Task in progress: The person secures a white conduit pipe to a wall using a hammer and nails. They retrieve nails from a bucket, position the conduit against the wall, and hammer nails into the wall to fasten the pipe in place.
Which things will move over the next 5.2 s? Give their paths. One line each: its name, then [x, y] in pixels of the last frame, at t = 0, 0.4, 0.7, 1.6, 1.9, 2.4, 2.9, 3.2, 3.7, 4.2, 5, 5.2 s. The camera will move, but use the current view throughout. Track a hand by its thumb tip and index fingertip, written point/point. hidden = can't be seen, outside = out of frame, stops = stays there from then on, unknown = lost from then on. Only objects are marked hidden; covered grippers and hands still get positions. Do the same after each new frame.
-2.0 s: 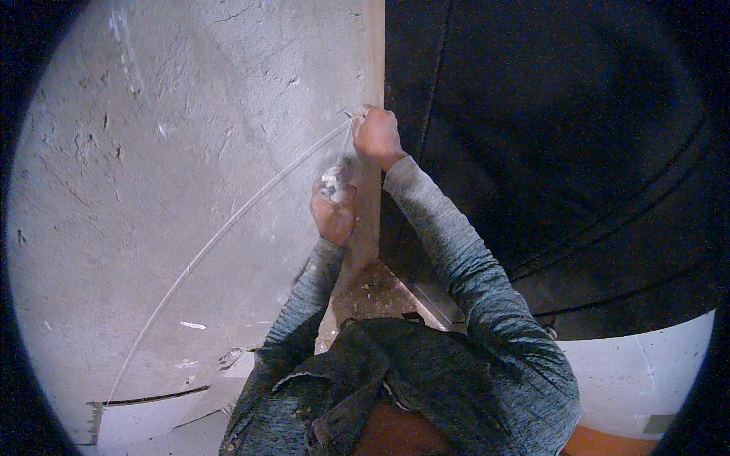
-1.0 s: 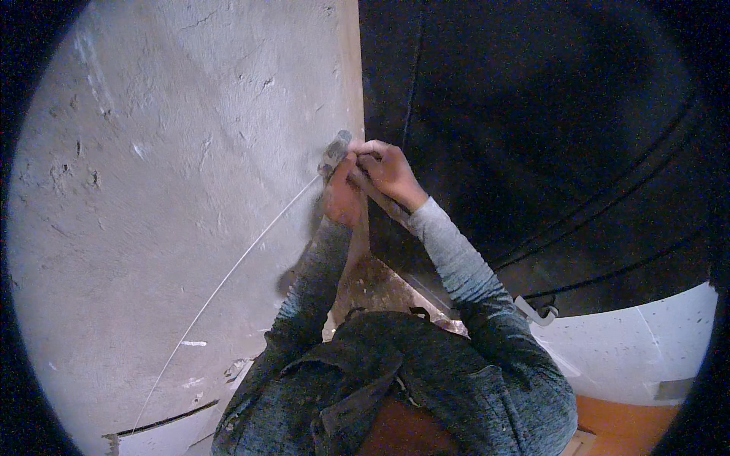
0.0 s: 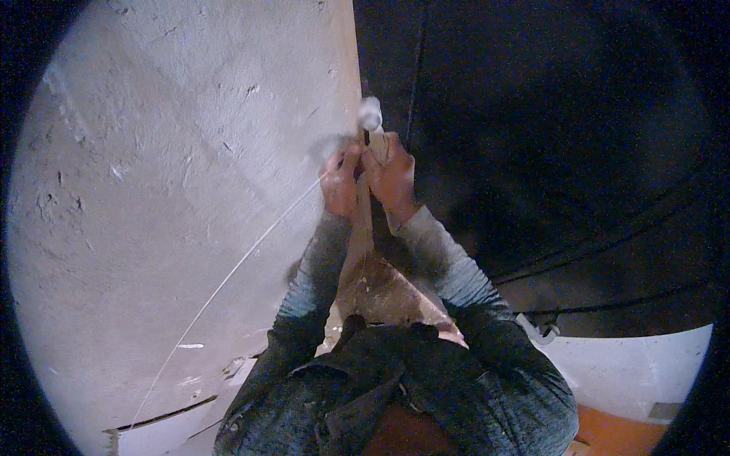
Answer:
hammer with wooden handle: [378, 144] [368, 133] [359, 125] [388, 148] [390, 169] [392, 173] [397, 172] [405, 171] [390, 164] [402, 173] [372, 158] [421, 179]
thin white line: [219, 288] [208, 268] [208, 260] [211, 249] [211, 249] [214, 242] [215, 240] [218, 237] [221, 230] [223, 227] [225, 221] [226, 220]
left hand: [356, 150]/[362, 147] [337, 133]/[349, 133] [339, 128]/[346, 127] [332, 114]/[347, 120] [332, 118]/[349, 121] [334, 114]/[351, 125] [334, 113]/[347, 118] stops
right hand: [362, 150]/[376, 147] [352, 132]/[366, 133] [344, 124]/[358, 127] [377, 144]/[395, 134] [383, 170]/[386, 164] [385, 172]/[389, 165] [389, 170]/[390, 164] [402, 167]/[397, 163] [381, 168]/[389, 161] [396, 174]/[384, 164] [372, 159]/[377, 152] [381, 162]/[388, 154]

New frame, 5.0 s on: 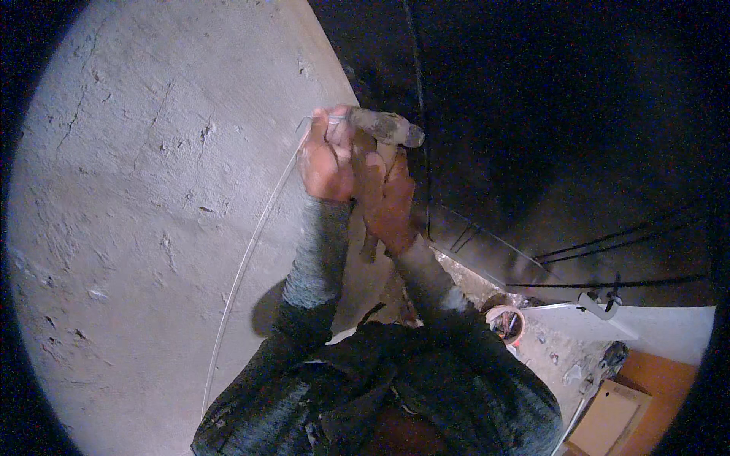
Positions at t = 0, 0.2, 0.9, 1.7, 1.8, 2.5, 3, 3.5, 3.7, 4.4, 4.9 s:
hammer with wooden handle: [384, 160] [449, 170] [446, 159] [382, 159] [388, 163] [390, 157] [445, 174] [375, 164] [448, 177] [424, 169] [385, 156]
metal nail: [331, 117] [327, 119] [325, 121] [327, 119] [320, 128] [318, 128] [322, 125] [315, 132] [322, 127] [318, 125] [310, 123]
left hand: [315, 116]/[337, 112] [320, 116]/[337, 112] [308, 118]/[329, 113] [332, 122]/[330, 110] [326, 124]/[323, 110] [316, 125]/[322, 113] [310, 122]/[322, 114] [318, 123]/[316, 112] [315, 124]/[314, 111] [306, 123]/[313, 113] [306, 128]/[302, 115]
right hand: [384, 163]/[389, 150] [396, 161]/[402, 148] [394, 161]/[399, 144] [387, 166]/[388, 158] [387, 165]/[388, 156] [388, 167]/[391, 153] [366, 171]/[371, 162] [376, 169]/[381, 159] [406, 168]/[410, 163] [380, 172]/[384, 159] [384, 174]/[380, 169]

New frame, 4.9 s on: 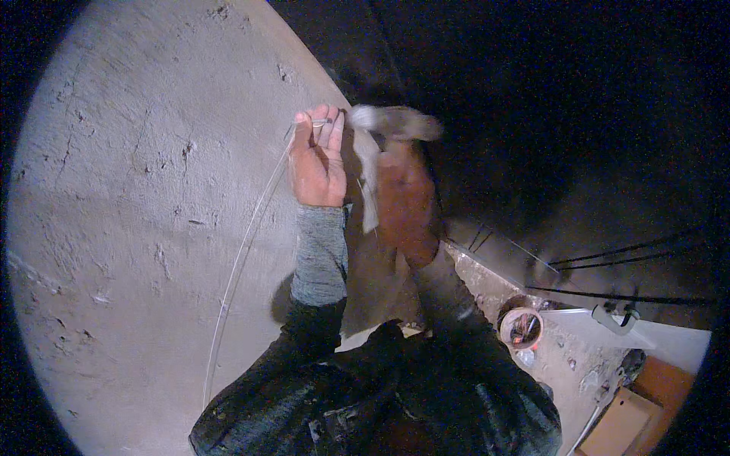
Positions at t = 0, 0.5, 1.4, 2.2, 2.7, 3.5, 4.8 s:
hammer with wooden handle: [396, 155] [423, 168] [428, 162] [400, 196] [409, 233] [376, 321] [352, 371]
thin white line: [234, 277] [234, 279] [233, 280] [222, 329] stops
metal nail: [315, 121] [320, 123] [315, 125] [324, 139] stops
left hand: [307, 126]/[307, 112] [319, 122]/[320, 112] [301, 121]/[313, 112] [323, 160]/[334, 155] [368, 245]/[360, 239] [235, 439]/[233, 430] [217, 451]/[211, 442]
right hand: [394, 175]/[390, 169] [367, 176]/[373, 168] [394, 168]/[396, 158] [390, 209]/[387, 194] [391, 219]/[389, 217] [355, 315]/[358, 312] [357, 380]/[357, 377]

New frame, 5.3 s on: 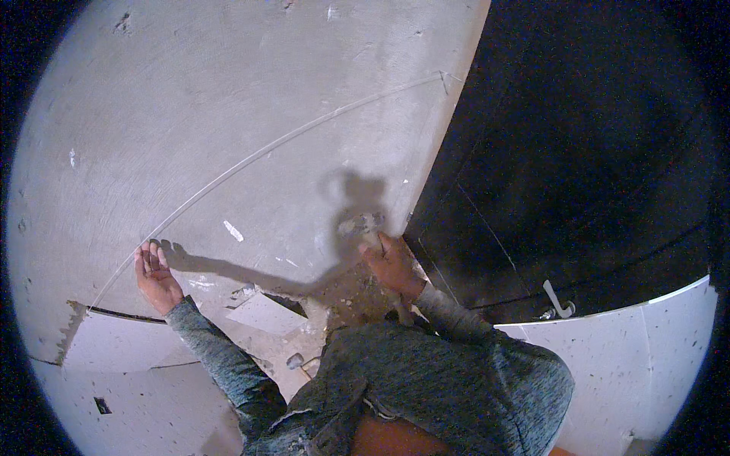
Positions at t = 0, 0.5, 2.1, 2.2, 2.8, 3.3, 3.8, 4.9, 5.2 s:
hammer with wooden handle: [375, 247] [387, 239] [324, 271] [320, 273] [323, 273] [324, 271] [336, 274] [293, 328] [318, 319]
left hand: [137, 260]/[141, 247] [156, 245]/[158, 236] [291, 323]/[292, 320] [292, 324]/[292, 321] [252, 352]/[247, 345] unknown
right hand: [363, 247]/[366, 239] [385, 236]/[384, 237] [312, 269]/[316, 272] [308, 272]/[313, 276] [312, 273]/[317, 275] [320, 280]/[324, 277] [323, 276]/[330, 278] [282, 332]/[285, 330] [310, 323]/[314, 319]

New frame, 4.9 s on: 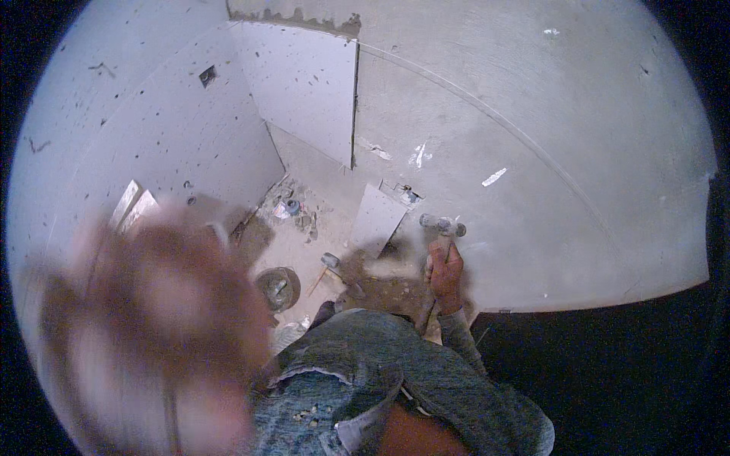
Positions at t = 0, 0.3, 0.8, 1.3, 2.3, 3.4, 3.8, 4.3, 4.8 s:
hammer with wooden handle: [440, 252] [447, 268] [470, 307] [472, 292] [463, 311] [435, 298] [427, 286] [421, 274] [415, 264]
left hand: [205, 418]/[192, 392] [345, 66]/[342, 61] [356, 61]/[341, 48] [365, 67]/[363, 48] [414, 58]/[410, 48] [303, 292]/[299, 292] [304, 285]/[299, 284] [308, 284]/[302, 283] [298, 286]/[294, 286]
right hand: [435, 244]/[432, 246] [442, 263]/[443, 265] [471, 296]/[467, 293] [468, 284]/[464, 287] [462, 300]/[455, 305] [431, 291]/[427, 299] [422, 278]/[420, 288] [415, 267]/[416, 277] [407, 258]/[409, 264]

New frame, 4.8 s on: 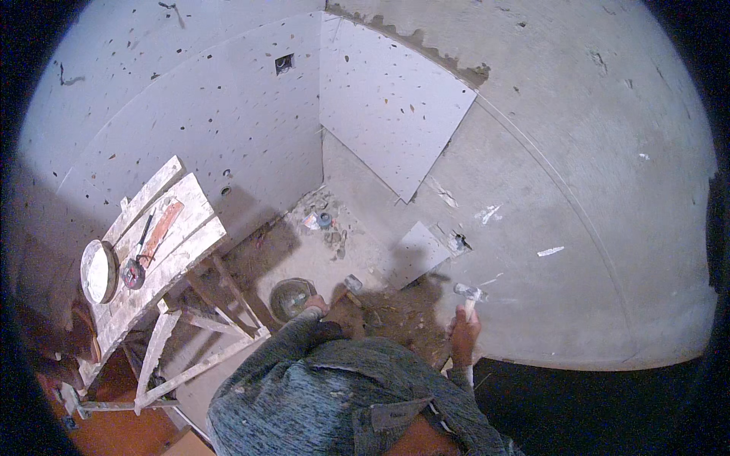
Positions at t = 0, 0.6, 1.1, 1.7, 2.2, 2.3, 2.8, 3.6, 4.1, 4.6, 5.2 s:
hammer with wooden handle: [467, 315] [470, 303] [461, 291] [460, 290] [475, 285] [478, 284] [482, 280] [457, 266] [431, 260] [439, 254] [445, 252]
left hand: [325, 306]/[321, 305] [327, 308]/[318, 306] [316, 303]/[310, 302] [310, 306]/[301, 304] [324, 311]/[315, 308] [327, 313]/[319, 310] [344, 329]/[340, 328] [318, 304]/[311, 301] [306, 292]/[297, 286] [313, 286]/[305, 285] [339, 281]/[331, 279]
right hand: [461, 308]/[460, 314] [463, 295]/[462, 301] [455, 284]/[455, 287] [454, 281]/[454, 288] [468, 279]/[469, 283] [473, 278]/[471, 283] [476, 276]/[476, 278] [455, 260]/[454, 266] [426, 252]/[427, 257] [432, 249]/[433, 256] [440, 241]/[441, 246]

